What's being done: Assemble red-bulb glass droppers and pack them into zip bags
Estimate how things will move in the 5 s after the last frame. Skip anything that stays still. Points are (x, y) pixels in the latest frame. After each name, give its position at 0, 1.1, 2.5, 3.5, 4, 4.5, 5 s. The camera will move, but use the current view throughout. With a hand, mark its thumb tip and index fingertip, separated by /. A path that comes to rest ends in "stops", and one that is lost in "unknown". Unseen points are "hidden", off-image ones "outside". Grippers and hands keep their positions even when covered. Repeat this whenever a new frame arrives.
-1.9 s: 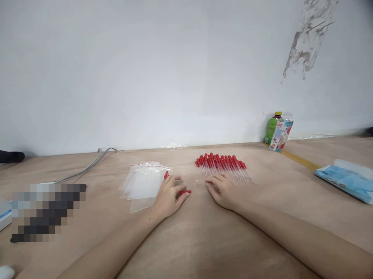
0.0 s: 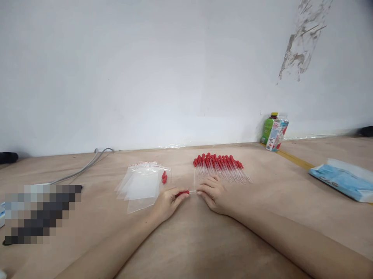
red rubber bulb: (164, 180) (164, 180) hidden (175, 188) (176, 181) (184, 186) (183, 186)
glass dropper tube: (194, 177) (194, 177) (193, 181) (200, 178) (198, 182) (196, 186) (195, 187)
left hand: (187, 194)/(190, 193) (188, 197)/(190, 193) (171, 184)/(172, 183) (174, 188)/(173, 190) (177, 183)/(179, 183) (184, 189)/(190, 186) (185, 189)/(188, 185)
right hand: (201, 191)/(197, 193) (196, 195)/(196, 199) (193, 169)/(199, 173) (205, 183)/(201, 181) (202, 185)/(199, 185) (200, 189)/(197, 188) (200, 191)/(196, 190)

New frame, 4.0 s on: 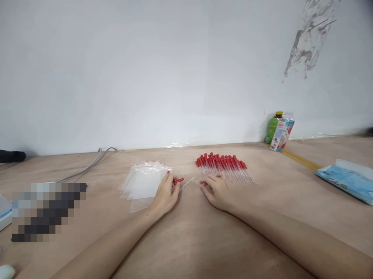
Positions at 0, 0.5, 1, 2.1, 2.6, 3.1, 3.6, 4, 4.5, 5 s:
red rubber bulb: (178, 181) (187, 186) (185, 186) (185, 191) (186, 194) (186, 197) (199, 171) (205, 158) hidden hidden
glass dropper tube: (201, 182) (198, 186) (197, 187) (197, 190) (197, 193) (197, 197) (208, 179) hidden hidden hidden
glass dropper tube: (188, 183) (188, 183) (188, 183) (188, 183) (188, 183) (188, 183) (188, 183) (188, 183) (193, 193) (197, 193)
left hand: (179, 183)/(181, 182) (187, 188)/(192, 185) (187, 188)/(190, 185) (189, 193)/(191, 192) (190, 196)/(192, 196) (191, 198)/(192, 197) (182, 191)/(184, 183) (183, 190)/(187, 190) (183, 191)/(186, 191) (171, 174)/(168, 172)
right hand: (204, 185)/(201, 185) (203, 189)/(199, 187) (202, 191)/(199, 190) (205, 191)/(203, 193) (203, 192)/(203, 197) (200, 192)/(202, 203) (209, 179)/(208, 184) (205, 162)/(206, 168) (190, 172)/(197, 176) (195, 194)/(195, 191)

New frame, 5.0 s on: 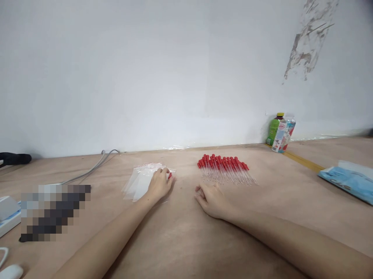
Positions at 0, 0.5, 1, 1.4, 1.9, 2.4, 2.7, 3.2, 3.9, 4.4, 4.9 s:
red rubber bulb: (170, 176) (176, 175) (189, 190) (189, 189) (191, 193) (188, 191) (188, 193) (189, 195) (214, 161) hidden hidden
clear zip bag: (146, 191) (146, 191) (146, 191) (146, 191) (146, 191) (146, 191) (146, 191) (146, 191) (151, 193) (159, 188) (159, 184)
left hand: (173, 176)/(170, 174) (178, 176)/(178, 176) (191, 192)/(195, 191) (191, 191)/(194, 191) (193, 195)/(196, 197) (192, 194)/(194, 191) (193, 195)/(195, 194) (194, 196)/(197, 195) (186, 193)/(182, 181) (186, 193)/(187, 184) (168, 186)/(160, 180)
right hand: (198, 195)/(198, 193) (208, 194)/(205, 195) (206, 190)/(202, 190) (206, 190)/(202, 191) (205, 192)/(201, 195) (205, 192)/(202, 191) (206, 191)/(205, 194) (202, 191)/(206, 198) (214, 164)/(216, 171) (208, 169)/(211, 172) (215, 210)/(204, 195)

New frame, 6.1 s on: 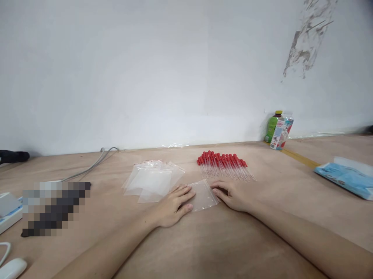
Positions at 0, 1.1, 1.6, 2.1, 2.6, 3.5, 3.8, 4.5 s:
red-bulb glass dropper: hidden hidden (212, 155) (227, 170) (209, 195) (205, 201) stops
red-bulb glass dropper: hidden hidden hidden hidden hidden (212, 154) (225, 157) (209, 193)
right hand: (215, 189)/(208, 189) (220, 175)/(215, 174) (209, 150)/(208, 153) (232, 154)/(231, 160) (217, 195)/(216, 194) (211, 149)/(212, 151) (228, 143)/(227, 146) (219, 192)/(219, 191)

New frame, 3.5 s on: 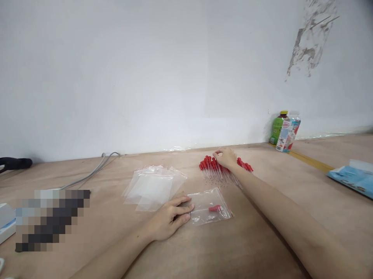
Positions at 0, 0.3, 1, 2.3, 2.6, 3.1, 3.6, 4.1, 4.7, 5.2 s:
red-bulb glass dropper: (215, 158) (229, 161) (213, 202) (208, 208) stops
red-bulb glass dropper: hidden hidden hidden (234, 174) (223, 190) (215, 198) (206, 204) stops
red-bulb glass dropper: hidden hidden hidden hidden hidden hidden hidden (224, 159) (230, 184) (218, 193)
left hand: (189, 217)/(197, 206) (188, 213)/(197, 205) (190, 216)/(195, 197) (190, 217)/(198, 204) (191, 217)/(197, 200) stops
right hand: (214, 153)/(215, 155) (231, 147)/(231, 150) (223, 200)/(224, 199) (235, 158)/(235, 161) (230, 180)/(232, 181) (223, 194)/(223, 194) (221, 189)/(220, 189) (220, 155)/(221, 158) (236, 172)/(235, 177) (227, 188)/(229, 188)

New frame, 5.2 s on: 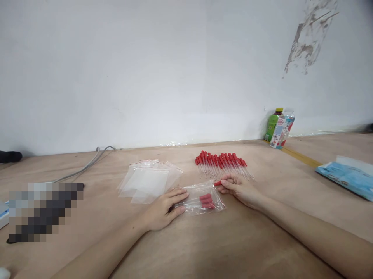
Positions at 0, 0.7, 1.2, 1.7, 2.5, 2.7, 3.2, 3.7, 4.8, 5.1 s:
red-bulb glass dropper: (212, 186) (198, 194) stops
red-bulb glass dropper: hidden hidden (210, 156) (226, 171) (207, 186) (201, 189) (197, 189) stops
right hand: (221, 182)/(222, 182) (217, 172)/(215, 172) (209, 153)/(210, 155) (231, 157)/(233, 156) (212, 186)/(214, 184) (209, 183)/(212, 184) (210, 185)/(205, 184) (210, 189)/(206, 188) (211, 185)/(209, 184) (207, 185)/(211, 192)

